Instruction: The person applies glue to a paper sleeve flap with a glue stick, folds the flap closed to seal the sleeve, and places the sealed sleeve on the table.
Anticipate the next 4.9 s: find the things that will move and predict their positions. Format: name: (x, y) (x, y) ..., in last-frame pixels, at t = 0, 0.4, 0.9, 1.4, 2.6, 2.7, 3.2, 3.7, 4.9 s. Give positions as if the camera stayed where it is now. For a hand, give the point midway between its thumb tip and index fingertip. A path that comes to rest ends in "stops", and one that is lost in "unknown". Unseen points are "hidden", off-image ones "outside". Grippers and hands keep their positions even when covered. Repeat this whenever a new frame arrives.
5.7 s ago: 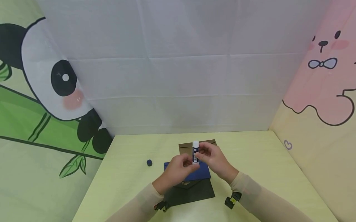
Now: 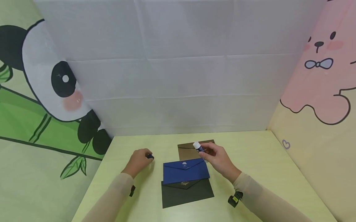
blue and white glue stick: (201, 152) (201, 151) (198, 153) (195, 156) (193, 161) (193, 162) (193, 163) (194, 161) (213, 160)
dark blue glue stick cap: (150, 157) (162, 150) (174, 149) (181, 153) (183, 160) (183, 160) (184, 162) (184, 159) (206, 158)
left hand: (148, 156) (159, 150) (170, 149) (176, 153) (179, 161) (179, 162) (180, 162) (181, 160) (177, 158)
right hand: (194, 150) (193, 150) (189, 152) (184, 156) (182, 161) (182, 162) (183, 163) (183, 161) (207, 162)

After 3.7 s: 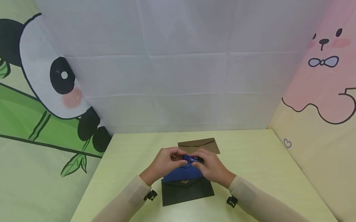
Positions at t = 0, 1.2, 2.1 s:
blue and white glue stick: (196, 160) (214, 158) (213, 162)
dark blue glue stick cap: (187, 158) (208, 157) (206, 160)
right hand: (185, 160) (208, 160) (206, 163)

